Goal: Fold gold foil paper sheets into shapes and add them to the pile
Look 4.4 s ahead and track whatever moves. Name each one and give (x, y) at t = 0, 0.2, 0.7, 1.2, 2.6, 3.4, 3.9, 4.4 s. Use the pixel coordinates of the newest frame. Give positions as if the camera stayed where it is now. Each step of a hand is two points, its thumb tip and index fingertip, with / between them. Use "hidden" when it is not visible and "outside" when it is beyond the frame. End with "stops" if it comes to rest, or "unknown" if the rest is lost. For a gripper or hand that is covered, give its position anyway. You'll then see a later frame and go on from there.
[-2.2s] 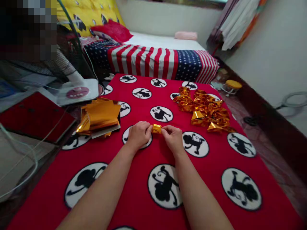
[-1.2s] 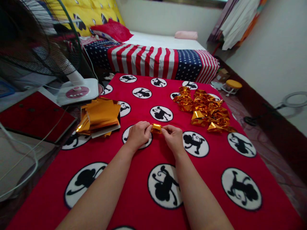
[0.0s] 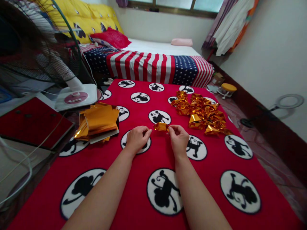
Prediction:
small folded gold foil piece: (161, 127) (171, 121) (186, 116) hidden hidden hidden hidden hidden
gold foil sheet with white back: (101, 118) (101, 118) (101, 118) (101, 118) (101, 118) (100, 121) (105, 129) (111, 117)
left hand: (150, 130)/(148, 134) (150, 129)/(147, 135) (149, 128)/(147, 134) (149, 128)/(147, 134) (125, 123)/(125, 120) (104, 134)/(101, 135) (100, 132)/(98, 132) (117, 118)/(109, 112)
right hand: (170, 126)/(169, 128) (180, 123)/(178, 124) (192, 114)/(193, 111) (176, 127)/(177, 125) (174, 127)/(175, 124) (174, 127)/(174, 125) (167, 129)/(165, 131) (163, 129)/(162, 132)

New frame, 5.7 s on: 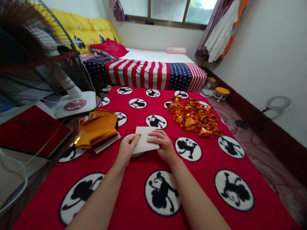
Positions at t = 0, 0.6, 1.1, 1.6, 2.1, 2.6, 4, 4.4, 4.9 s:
left hand: (140, 136)/(141, 135) (145, 142)/(146, 141) (143, 140)/(141, 143) (143, 139)/(140, 140) (142, 138)/(141, 137) (145, 141)/(143, 140) (147, 141)/(144, 136) (149, 143)/(146, 138) (143, 138)/(142, 138)
right hand: (156, 144)/(147, 142) (154, 142)/(151, 142) (157, 137)/(158, 136) (154, 137)/(157, 132) (152, 138)/(154, 131) (155, 135)/(155, 137) (149, 140)/(154, 131) (155, 135)/(154, 137) (156, 135)/(156, 138)

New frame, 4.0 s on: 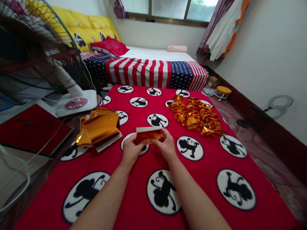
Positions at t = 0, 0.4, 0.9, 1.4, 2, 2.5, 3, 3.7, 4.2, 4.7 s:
gold foil sheet with white back: (149, 135) (151, 139) (151, 141) stops
left hand: (149, 140)/(146, 135) (150, 142)/(147, 137) (145, 137)/(143, 137) (145, 137)/(140, 130) (144, 137)/(139, 130) (144, 137)/(144, 137) stops
right hand: (151, 139)/(156, 130) (157, 134)/(156, 136) (157, 134)/(158, 137) (157, 135)/(158, 139) (156, 136)/(157, 138) (158, 134)/(159, 140) (156, 135)/(157, 138) stops

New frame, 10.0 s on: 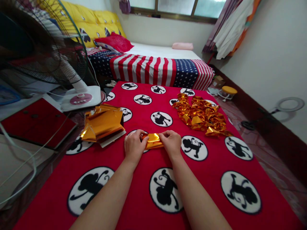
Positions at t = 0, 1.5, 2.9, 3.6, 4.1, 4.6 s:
left hand: (146, 137)/(144, 134) (151, 146)/(151, 141) (156, 144)/(150, 140) (146, 149)/(150, 141) stops
right hand: (162, 134)/(161, 136) (153, 140)/(159, 134) (165, 147)/(164, 132) (157, 145)/(165, 131) (167, 147)/(166, 137) (159, 146)/(164, 147)

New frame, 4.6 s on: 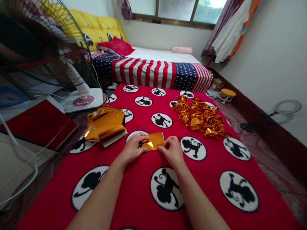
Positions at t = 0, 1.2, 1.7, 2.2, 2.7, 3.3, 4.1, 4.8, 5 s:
left hand: (147, 149)/(152, 140) (148, 136)/(147, 139) (149, 137)/(148, 139) (146, 138)/(144, 140) (145, 138)/(142, 134) (151, 147)/(153, 141) (153, 150)/(154, 141) (143, 150)/(152, 144) (143, 150)/(151, 144)
right hand: (160, 147)/(164, 147) (162, 138)/(162, 142) (163, 138)/(162, 141) (161, 139)/(160, 142) (161, 141)/(162, 140) (154, 143)/(158, 140) (160, 150)/(159, 142) (159, 150)/(159, 140) (160, 145)/(164, 135)

